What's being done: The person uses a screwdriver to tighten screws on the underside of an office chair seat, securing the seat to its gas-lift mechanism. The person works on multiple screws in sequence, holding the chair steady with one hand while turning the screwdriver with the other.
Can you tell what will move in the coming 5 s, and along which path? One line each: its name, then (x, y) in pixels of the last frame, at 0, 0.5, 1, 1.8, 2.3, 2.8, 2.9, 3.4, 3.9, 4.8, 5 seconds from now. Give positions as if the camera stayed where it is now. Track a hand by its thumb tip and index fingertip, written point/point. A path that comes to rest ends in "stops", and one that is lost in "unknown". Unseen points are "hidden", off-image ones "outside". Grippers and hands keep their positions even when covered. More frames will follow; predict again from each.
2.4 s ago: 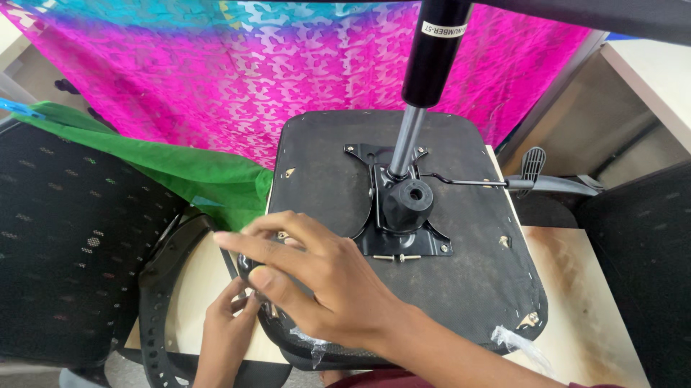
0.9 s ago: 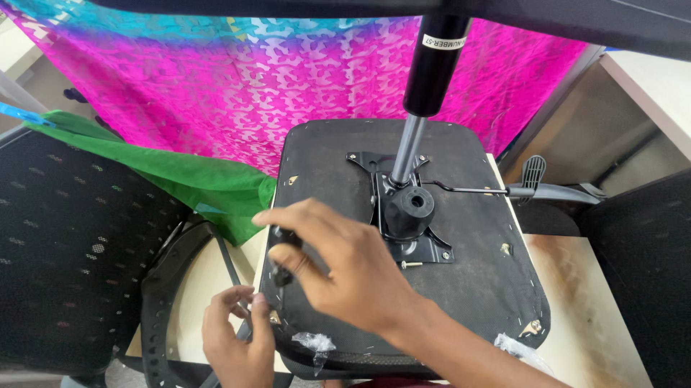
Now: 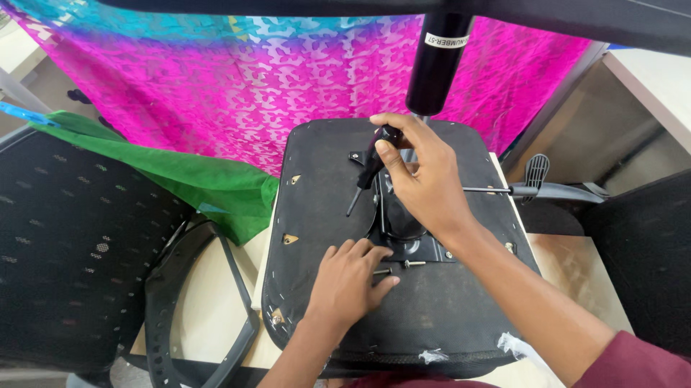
black-handled screwdriver: (373, 165) (359, 170) (335, 166) (300, 179) (277, 182) (269, 182) (274, 181) (266, 184) (264, 191) (267, 186) (271, 193)
silver screw: (415, 263) (413, 278) (281, 235) (273, 238) (277, 235) (276, 238) (277, 237) (277, 237) hidden hidden hidden
left hand: (391, 281)/(385, 258) (412, 278)/(401, 272) (291, 239)/(283, 231) (288, 243)/(278, 232) (289, 240)/(282, 233) (289, 239)/(282, 235) (288, 239)/(283, 234) (290, 240)/(281, 234) (284, 206)/(261, 196) (285, 195)/(265, 178) (286, 197)/(255, 177)
right hand: (377, 143)/(375, 120) (362, 150)/(358, 124) (340, 145)/(337, 119) (301, 161)/(297, 131) (276, 152)/(258, 118) (252, 160)/(242, 133) (252, 165)/(249, 140) (265, 154)/(238, 127) (250, 174)/(232, 148) (264, 162)/(240, 129) (251, 178)/(236, 150)

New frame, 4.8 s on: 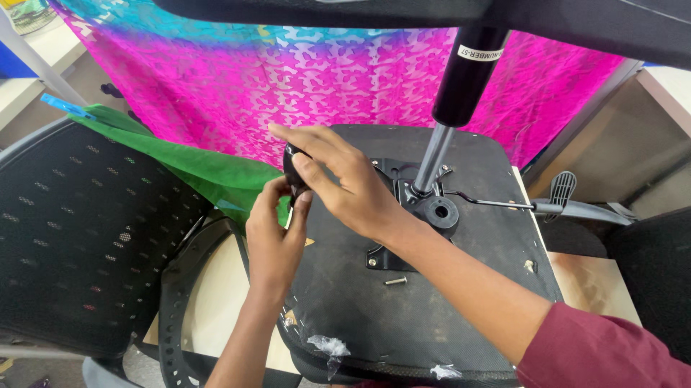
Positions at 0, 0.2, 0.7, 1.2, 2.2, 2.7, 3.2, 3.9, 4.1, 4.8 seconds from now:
left hand: (309, 196)/(291, 177) (310, 198)/(282, 176) (296, 198)/(288, 182) (305, 201)/(277, 177) (307, 201)/(278, 173) (305, 196)/(276, 174) (304, 195)/(289, 177) (305, 195)/(290, 176) (310, 199)/(285, 176) (312, 199)/(281, 170)
right hand: (296, 163)/(276, 129) (282, 178)/(269, 149) (286, 168)/(262, 132) (269, 183)/(253, 150) (276, 178)/(264, 144) (283, 182)/(271, 151) (283, 166)/(268, 140) (284, 170)/(266, 131) (288, 171)/(266, 135) (281, 175)/(264, 147)

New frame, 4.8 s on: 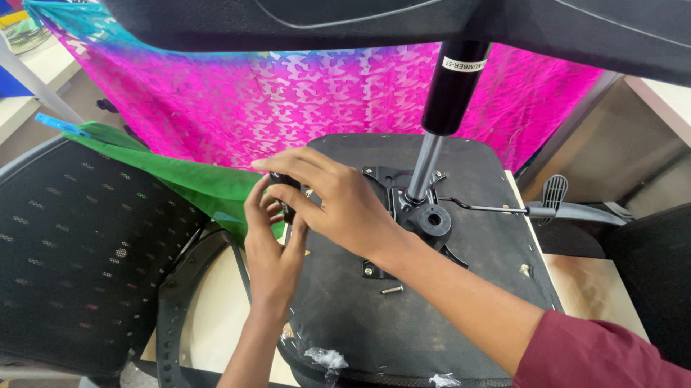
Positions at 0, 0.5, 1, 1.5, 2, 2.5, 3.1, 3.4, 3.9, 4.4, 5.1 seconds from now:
left hand: (303, 211)/(272, 184) (300, 214)/(276, 191) (299, 211)/(280, 188) (302, 216)/(275, 194) (299, 214)/(281, 190) (303, 216)/(275, 193) (303, 216)/(274, 187) (302, 212)/(285, 189) (304, 212)/(282, 195) (302, 216)/(290, 200) (307, 220)/(290, 206)
right hand: (271, 190)/(253, 163) (271, 194)/(256, 164) (276, 188)/(255, 162) (270, 204)/(262, 179) (271, 190)/(252, 158) (272, 203)/(263, 174) (273, 194)/(257, 161) (277, 182)/(256, 151) (276, 196)/(268, 167) (290, 190)/(271, 156) (296, 196)/(281, 157)

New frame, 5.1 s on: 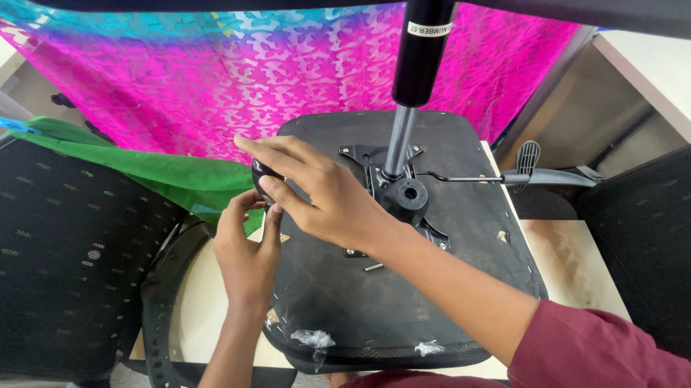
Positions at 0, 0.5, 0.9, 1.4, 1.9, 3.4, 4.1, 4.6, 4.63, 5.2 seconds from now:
left hand: (280, 206)/(263, 193) (281, 205)/(257, 179) (286, 208)/(257, 184) (285, 203)/(264, 182) (285, 205)/(254, 173) (287, 203)/(262, 180) (285, 206)/(263, 187) (284, 203)/(270, 188) (281, 203)/(270, 188) (286, 204)/(261, 184)
right hand: (261, 181)/(238, 140) (257, 188)/(235, 161) (252, 187)/(237, 160) (258, 172)/(231, 141) (256, 176)/(234, 149) (260, 181)/(244, 151) (261, 185)/(243, 150) (259, 169)/(243, 140) (260, 168)/(244, 137) (260, 185)/(250, 157)

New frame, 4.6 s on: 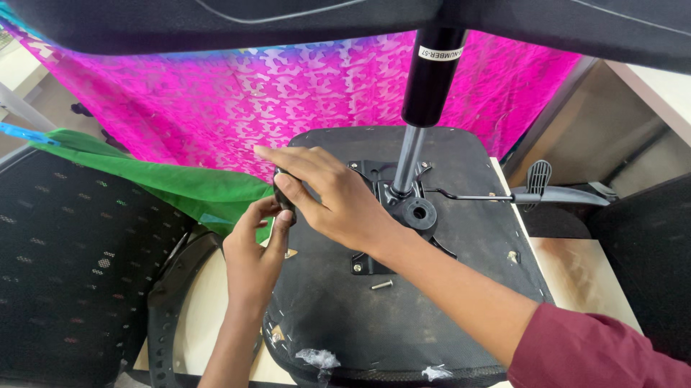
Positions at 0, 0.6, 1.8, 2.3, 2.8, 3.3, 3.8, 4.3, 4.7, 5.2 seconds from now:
black-handled screwdriver: (284, 200) (282, 204) (275, 200) (271, 204) (276, 210) (274, 208) stops
left hand: (290, 213)/(279, 198) (294, 214)/(271, 193) (290, 214)/(272, 194) (288, 220)/(257, 189) (293, 224)/(258, 198) (290, 225)/(269, 209) (287, 215)/(266, 206) (309, 253)/(258, 218) (309, 260)/(264, 235) (307, 257)/(260, 227)
right hand: (271, 180)/(257, 150) (270, 196)/(261, 168) (269, 190)/(250, 159) (259, 195)/(240, 166) (258, 203)/(247, 180) (259, 207)/(250, 183) (266, 189)/(238, 159) (253, 201)/(257, 166) (255, 191)/(243, 162) (250, 201)/(256, 164)

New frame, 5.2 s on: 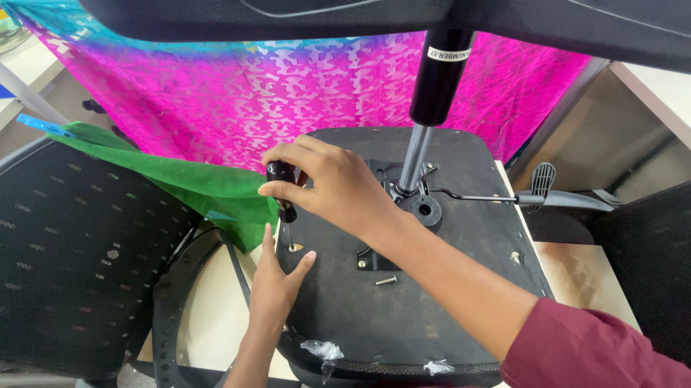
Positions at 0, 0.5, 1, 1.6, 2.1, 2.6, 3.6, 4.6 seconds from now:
black-handled screwdriver: (284, 199) (287, 196) (275, 200) (281, 201) (280, 199) (278, 201) (336, 154) (312, 127)
silver screw: (385, 281) (385, 281) (385, 281) (385, 281) (385, 281) (385, 281) hidden (291, 175)
left hand: (313, 253)/(267, 223) (299, 216)/(278, 204) (296, 218)/(271, 204) (294, 212)/(278, 203) (296, 216)/(282, 202) (266, 225)/(260, 234) (382, 272)/(373, 265) (291, 175)/(287, 172)
right hand: (262, 194)/(268, 159) (255, 196)/(296, 172) (263, 197)/(259, 168) (261, 193)/(256, 170) (269, 190)/(260, 162) (255, 201)/(260, 166) (334, 139)/(343, 120) (308, 109)/(316, 94)

